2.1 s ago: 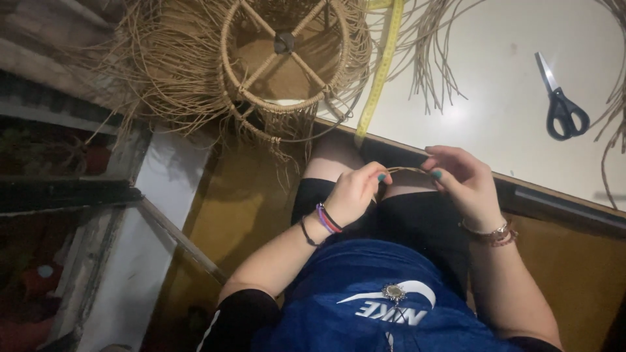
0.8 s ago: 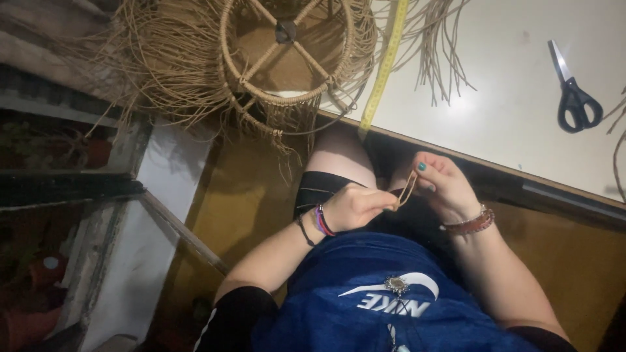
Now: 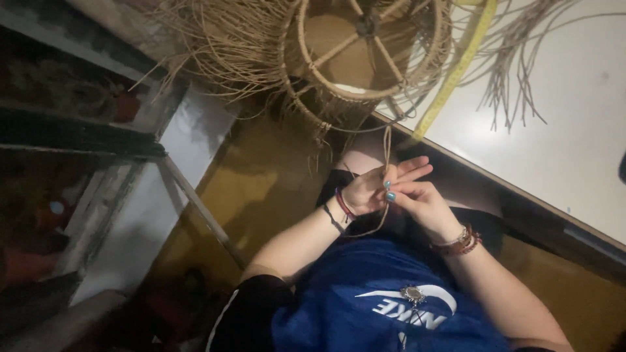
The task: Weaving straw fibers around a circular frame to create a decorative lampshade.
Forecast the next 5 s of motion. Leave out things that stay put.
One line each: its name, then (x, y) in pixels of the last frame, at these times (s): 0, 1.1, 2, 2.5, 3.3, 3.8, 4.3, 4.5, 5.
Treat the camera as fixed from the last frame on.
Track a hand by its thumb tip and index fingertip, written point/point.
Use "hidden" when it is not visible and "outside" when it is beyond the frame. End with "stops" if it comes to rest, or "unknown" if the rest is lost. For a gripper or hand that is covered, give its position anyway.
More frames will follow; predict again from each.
straw fiber strand: (386, 200) (376, 180) (379, 186) (390, 185) (375, 176) (353, 214) (333, 201) stops
left hand: (388, 171)/(386, 189) (350, 133)/(352, 118) (371, 146)/(373, 138) (362, 141)/(363, 137) (366, 143)/(365, 140) (354, 148)/(355, 137) (332, 163)/(342, 161) (348, 162)/(354, 163) (335, 162)/(344, 167)
right hand: (383, 193)/(378, 196) (369, 167)/(367, 179) (363, 146)/(366, 148) (383, 157)/(371, 140) (373, 200)/(369, 196) (365, 144)/(357, 128) (351, 135)/(360, 133) (349, 133)/(353, 130) (339, 136)/(355, 134)

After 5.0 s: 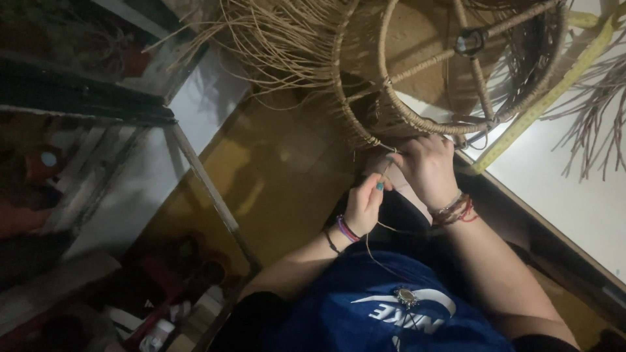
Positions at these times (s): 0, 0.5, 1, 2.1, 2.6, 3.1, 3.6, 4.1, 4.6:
straw fiber strand: (370, 223) (360, 226) (376, 216) (384, 209) (354, 214) (382, 202) stops
straw fiber strand: hidden hidden hidden hidden hidden hidden hidden (596, 250) (549, 266)
woven straw lampshade frame: (442, 47) (443, 48) (442, 50) (446, 43) (441, 41) (432, 24) stops
left hand: (379, 184)/(388, 191) (388, 179)/(389, 167) (387, 156)/(392, 155) (375, 146)/(377, 143) (359, 150)/(369, 160) (526, 211)/(537, 209) outside (558, 227)/(568, 235) (509, 225)/(540, 225)
right hand: (388, 156)/(405, 155) (402, 160)/(404, 151) (410, 158)/(397, 148) (414, 161)/(387, 146) (419, 162)/(406, 147) (578, 222)/(579, 210) outside outside outside

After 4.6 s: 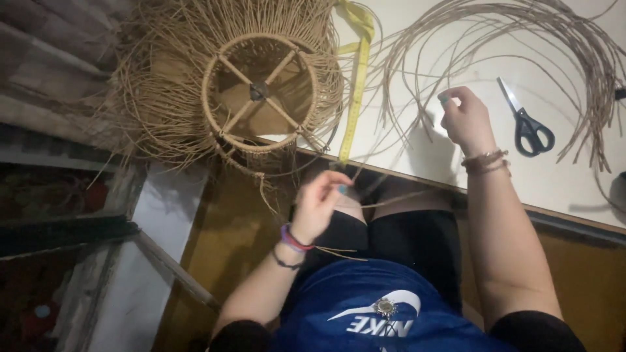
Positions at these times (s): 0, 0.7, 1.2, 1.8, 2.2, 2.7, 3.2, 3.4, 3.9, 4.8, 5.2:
straw fiber strand: (377, 204) (381, 176) (376, 203) (356, 183) (347, 213) (344, 182) (342, 202) (342, 209) (347, 249) (286, 203) (299, 213)
left hand: (338, 189)/(350, 178) (403, 113)/(411, 75) (371, 185)/(390, 185) (333, 185)/(347, 181) (341, 191)/(362, 179) (284, 154)/(303, 155) (259, 141)/(276, 145) (272, 159)/(289, 160) (340, 237)/(338, 213) (278, 187)/(290, 192) (275, 173)/(282, 161)
right hand: (446, 100)/(443, 97) (464, 160)/(444, 149) (477, 172)/(468, 143) (367, 198)/(366, 195) (351, 217)/(351, 218) (398, 204)/(385, 195) (409, 240)/(407, 247) (410, 236)/(409, 235) (362, 245)/(368, 246) (285, 214)/(281, 209) (286, 204)/(289, 214)

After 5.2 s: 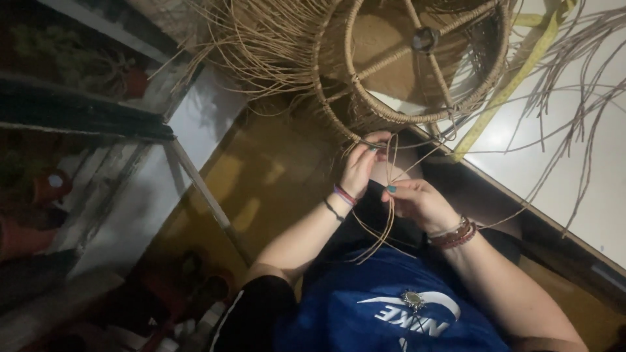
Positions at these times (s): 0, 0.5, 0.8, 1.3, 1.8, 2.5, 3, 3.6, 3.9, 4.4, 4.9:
straw fiber strand: (391, 200) (389, 202) (386, 202) (400, 153) (383, 194) (358, 219) (362, 217) (357, 220) (346, 219) (343, 206) (334, 227)
left hand: (376, 144)/(388, 133) (390, 162)/(393, 158) (391, 161)/(393, 156) (391, 157)/(390, 155) (385, 161)/(387, 155) (363, 172)/(370, 170) (364, 183)/(371, 181) (360, 185)/(370, 185) (370, 174)/(372, 161) (346, 148)/(353, 156) (339, 154)/(342, 153)
right hand: (384, 188)/(384, 200) (388, 164)/(386, 175) (393, 165)/(394, 162) (398, 167)/(394, 146) (390, 227)/(375, 214) (380, 151)/(382, 142) (374, 161)/(381, 146) (376, 147)/(385, 149) (375, 145)/(379, 142) (366, 146)/(382, 150) (384, 156)/(386, 141)

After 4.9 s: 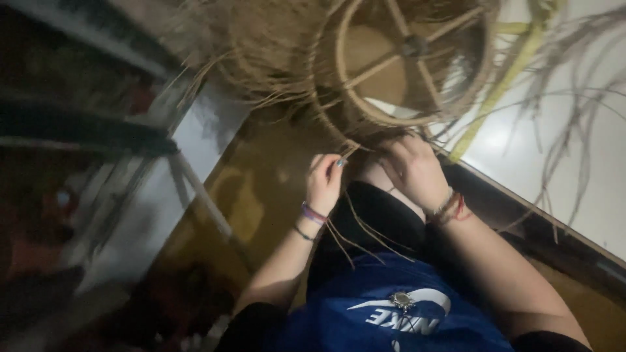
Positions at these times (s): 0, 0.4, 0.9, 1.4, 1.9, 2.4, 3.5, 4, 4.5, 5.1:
straw fiber strand: hidden hidden hidden (597, 234) (564, 222) outside (497, 227) (503, 219) (492, 215) (484, 229)
left hand: (338, 161)/(341, 159) (483, 194)/(491, 189) (520, 112)/(526, 108) (467, 209)/(489, 221) (443, 177)/(452, 178) (425, 170)/(434, 189) (479, 182)/(502, 170) (468, 157)/(478, 183) (444, 111)/(454, 130) (453, 159)/(455, 170)
right hand: (381, 161)/(382, 147) (510, 218)/(511, 205) (581, 241)/(575, 233) outside (594, 255)/(567, 241) outside (507, 243)/(499, 255) (526, 243)/(505, 244) (525, 278)/(507, 282) (534, 272)/(531, 285)

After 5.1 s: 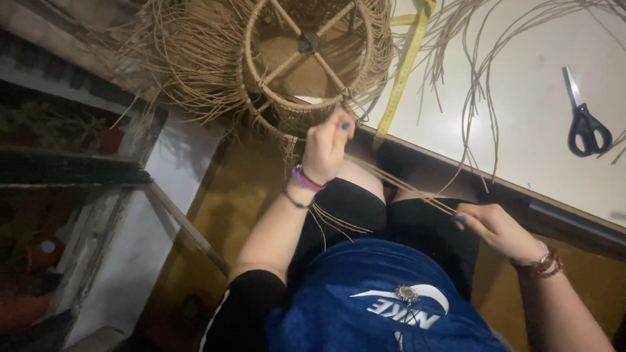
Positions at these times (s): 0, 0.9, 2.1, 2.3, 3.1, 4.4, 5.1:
straw fiber strand: (399, 183) (337, 158) (341, 188) (342, 188) (356, 191) (318, 205) (300, 190)
left hand: (344, 122)/(353, 132) (326, 175)/(332, 183) (339, 152)/(343, 146) (336, 152)/(339, 146) (327, 152)/(326, 140) (311, 159)/(304, 144) (297, 176)/(306, 175)
right hand: (460, 217)/(463, 231) (347, 143)/(351, 171) (326, 154)/(334, 154) (328, 155)/(334, 151) (328, 158)/(323, 151) (314, 142)/(307, 129) (308, 141)/(306, 135)

